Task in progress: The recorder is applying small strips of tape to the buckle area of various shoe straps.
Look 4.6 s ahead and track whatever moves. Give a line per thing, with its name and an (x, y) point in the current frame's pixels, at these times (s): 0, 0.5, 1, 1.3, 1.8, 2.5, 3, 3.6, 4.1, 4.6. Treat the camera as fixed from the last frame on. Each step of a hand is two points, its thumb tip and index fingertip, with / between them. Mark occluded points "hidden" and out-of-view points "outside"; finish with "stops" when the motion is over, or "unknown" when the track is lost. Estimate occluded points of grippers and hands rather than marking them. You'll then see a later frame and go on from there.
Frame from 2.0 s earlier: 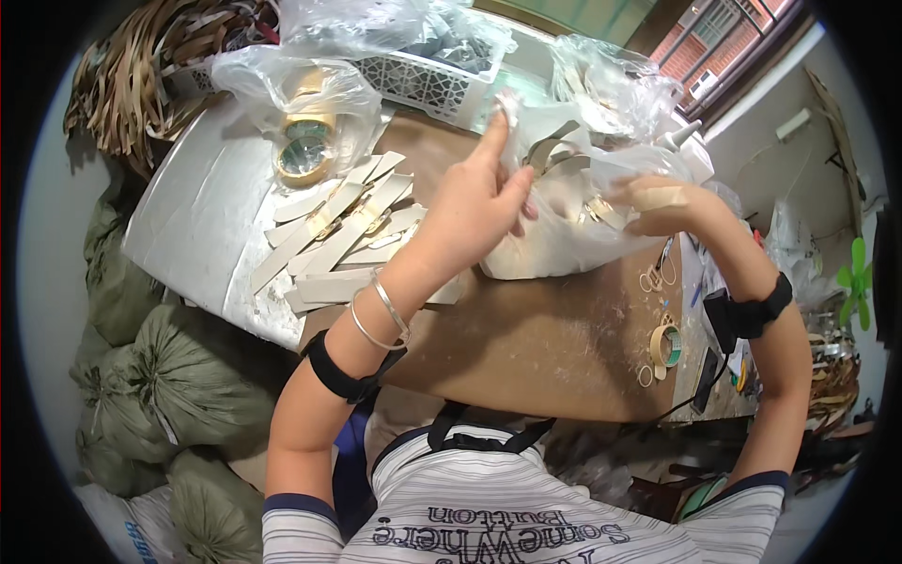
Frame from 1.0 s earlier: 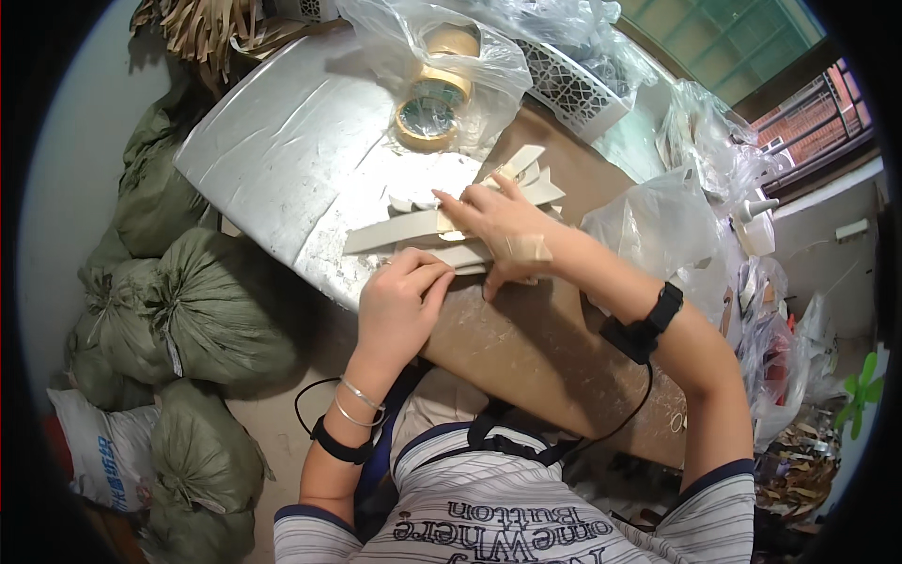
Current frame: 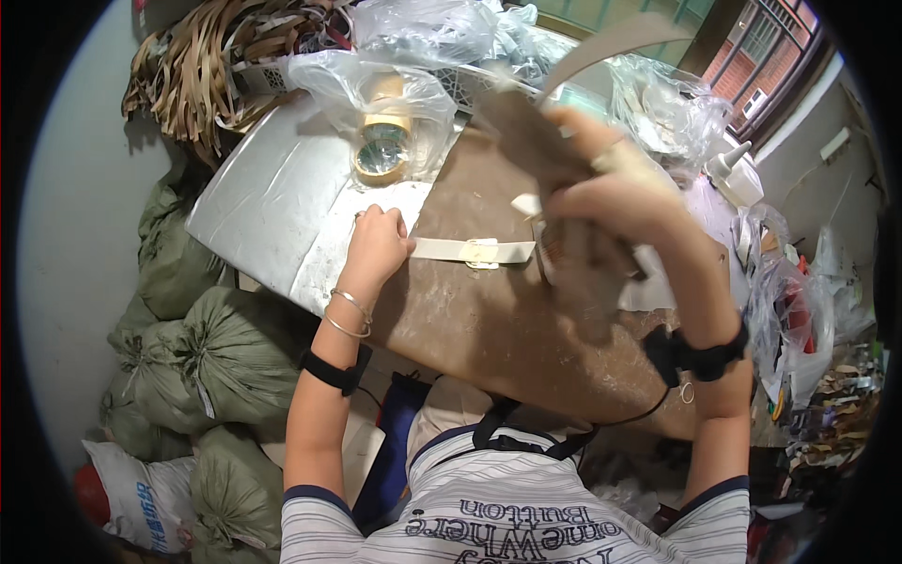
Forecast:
bundle of beige shoe straps: (571, 197) (642, 259) (748, 288) (604, 241) (631, 212) hidden hidden hidden hidden hidden
single beige strap with gold buckle: (474, 252) (582, 230) hidden hidden hidden hidden hidden hidden hidden hidden
translucent white plastic bag: (641, 275) (641, 275) (663, 206) (642, 251) (628, 216) (643, 269) (658, 300) (629, 300) (614, 279) (621, 297)
left hand: (410, 244)/(397, 235) (598, 115)/(585, 101) (618, 220)/(603, 216) (577, 268)/(580, 233) (565, 177)/(570, 149) (651, 363)/(699, 340) (621, 288)/(653, 275) (545, 217)/(536, 224) (557, 157)/(557, 153) (587, 228)/(586, 222)
right hand: (561, 196)/(539, 137) (647, 254)/(625, 187) (774, 287)/(776, 259) (629, 226)/(619, 216) (713, 260)/(732, 230) (621, 331)/(611, 291) (644, 283)/(606, 294) (616, 266)/(627, 268) (608, 252)/(592, 243) (582, 266)/(572, 265)

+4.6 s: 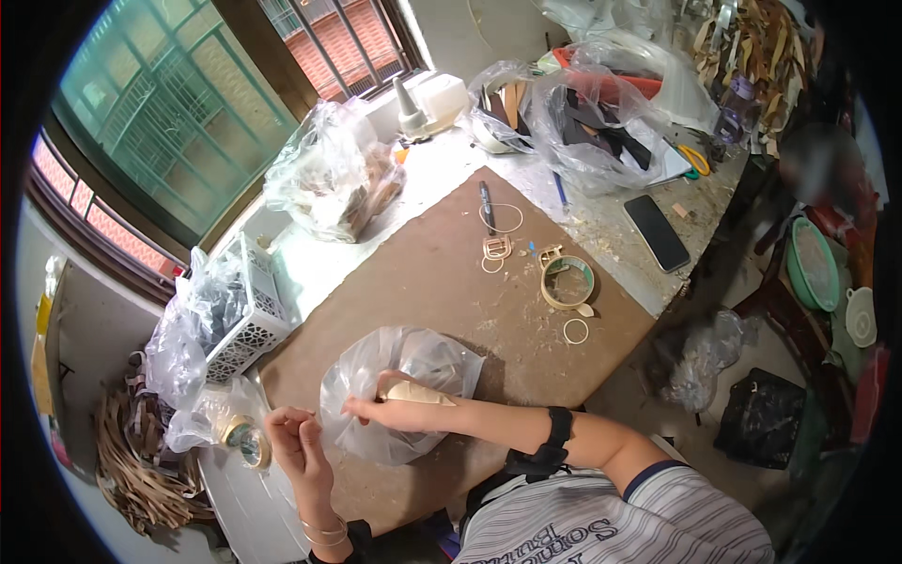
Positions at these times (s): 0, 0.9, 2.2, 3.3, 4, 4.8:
translucent white plastic bag: (399, 388) (443, 371) (604, 424) hidden hidden hidden
white plastic basket: (247, 313) (247, 313) (247, 313) (247, 313) (247, 313) (204, 286)
greenish clear bag of black straps: (214, 299) (214, 299) (214, 299) (214, 299) (214, 299) (168, 288)
left hand: (303, 419)/(300, 415) (370, 398)/(372, 376) (489, 448)/(496, 437) (497, 440)/(507, 423) (278, 443)/(257, 421) (296, 446)/(263, 425)
right hand: (349, 415)/(353, 412) (382, 399)/(367, 386) (647, 455)/(657, 434) unknown

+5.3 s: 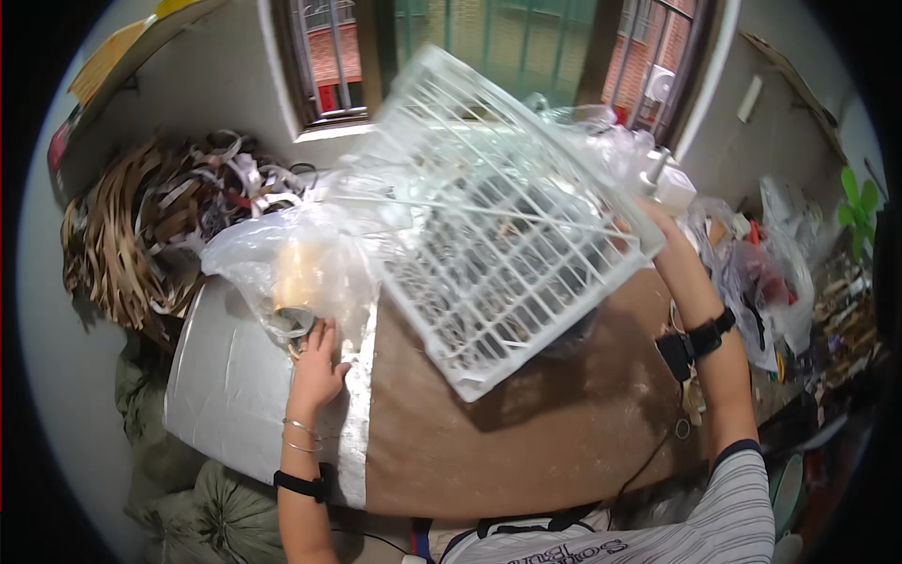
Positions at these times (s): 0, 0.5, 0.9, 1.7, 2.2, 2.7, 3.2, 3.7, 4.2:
white plastic basket: (500, 226) (812, 206) hidden hidden hidden hidden hidden hidden hidden
greenish clear bag of black straps: (500, 247) (518, 233) stops
plastic bag with stacked tape rolls: (296, 268) (314, 290) stops
left hand: (348, 369)/(331, 320) (331, 361)/(326, 322) (575, 459)/(582, 447) (657, 525)/(665, 525) (662, 529)/(665, 529) (655, 530)/(663, 528) (667, 527)/(680, 473) (608, 465)/(601, 439) (450, 349)/(433, 339)

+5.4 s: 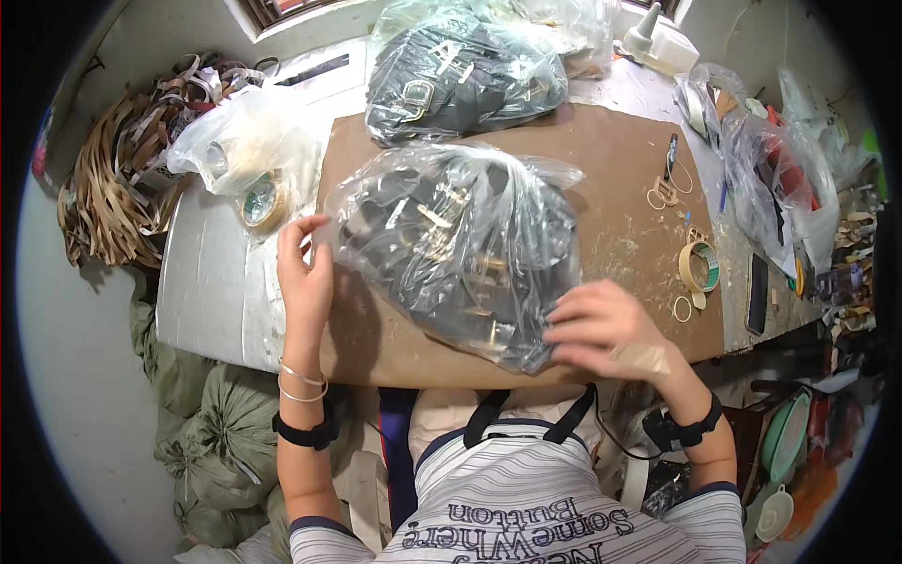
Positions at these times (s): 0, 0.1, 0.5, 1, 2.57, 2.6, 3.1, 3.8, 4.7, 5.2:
clear plastic bag: (458, 254) (468, 250) (471, 265) (462, 263) (471, 140) (471, 140) (482, 60) outside (269, 32) (291, 64)
pile of black shoe straps: (458, 254) (467, 253) (479, 263) (469, 272) (462, 184) (462, 185) (515, 197) (506, 185) stops
left hand: (323, 245)/(321, 220) (346, 222)/(350, 196) (440, 189)/(451, 170) (323, 228)/(297, 188) (375, 50)/(377, 61) (376, 50)/(380, 61) outside (105, 122)/(146, 82) (256, 121)/(237, 87) (311, 124)/(335, 85)
right hand: (558, 358)/(547, 341) (576, 274)/(568, 258) (521, 194)/(527, 186) (643, 245)/(652, 226) (563, 136)/(577, 117) (565, 149)/(581, 138) outside unknown

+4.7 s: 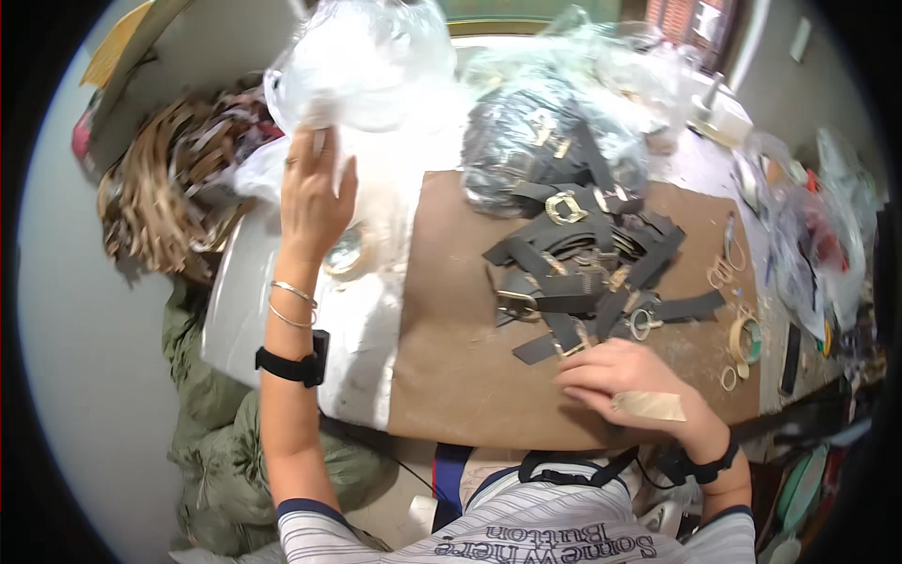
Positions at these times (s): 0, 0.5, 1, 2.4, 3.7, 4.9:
clear plastic bag: (364, 68) (370, 102) (333, 99) (448, 82) (320, 189) (335, 198)
plastic bag with stacked tape rolls: (345, 190) (345, 190) (345, 190) (346, 183) (368, 171) (331, 197)
thick masking tape roll: (347, 252) (347, 252) (347, 252) (317, 215) (348, 197) (352, 177)
left hand: (343, 164)/(325, 122) (388, 168)/(412, 130) (308, 174)/(322, 133) (301, 203)/(305, 205) (316, 207)/(324, 210) (316, 213)/(301, 217)
right hand: (578, 395)/(563, 382) (633, 408)/(628, 396) (640, 381)/(637, 372) (411, 120)/(440, 123) (373, 244)/(334, 207) (388, 200)/(397, 167)

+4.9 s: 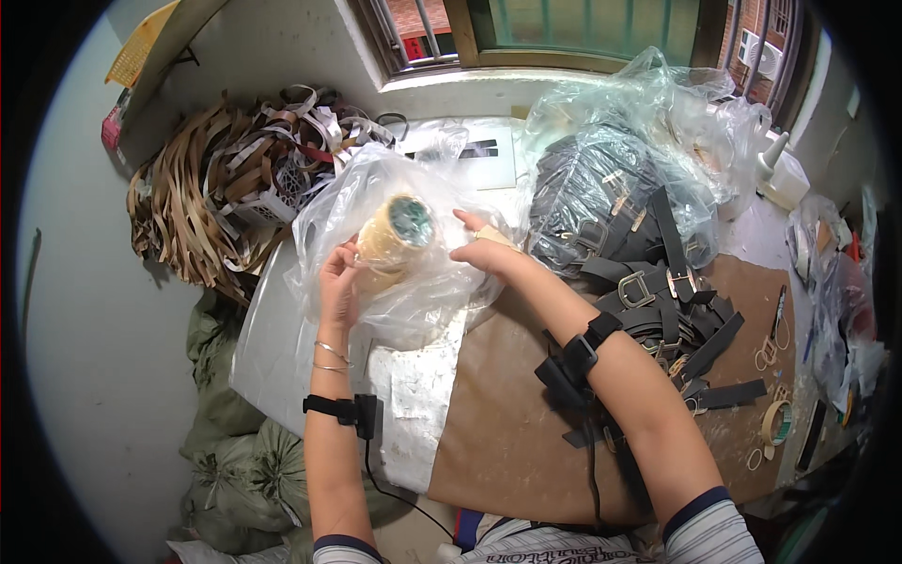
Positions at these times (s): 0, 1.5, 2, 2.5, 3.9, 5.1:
single black strap with gold buckle: (619, 440) (619, 440) (619, 440) (619, 440) (599, 411) (599, 457)
plastic bag with stacked tape rolls: (383, 247) (409, 239) (374, 262) (381, 230) (490, 330) (490, 330)
thick masking tape roll: (406, 223) (429, 234) (450, 258) (805, 289) (771, 413) (786, 496)
left hand: (365, 262)/(349, 265) (404, 253)/(408, 221) (422, 254)/(417, 240) (389, 231)/(385, 210) (599, 428)/(582, 411) (579, 475)/(572, 460)
right hand: (444, 255)/(455, 215) (464, 250)/(462, 240) (464, 247)/(454, 254) (820, 302)/(798, 292) (757, 436)/(764, 424) (788, 505)/(799, 470)

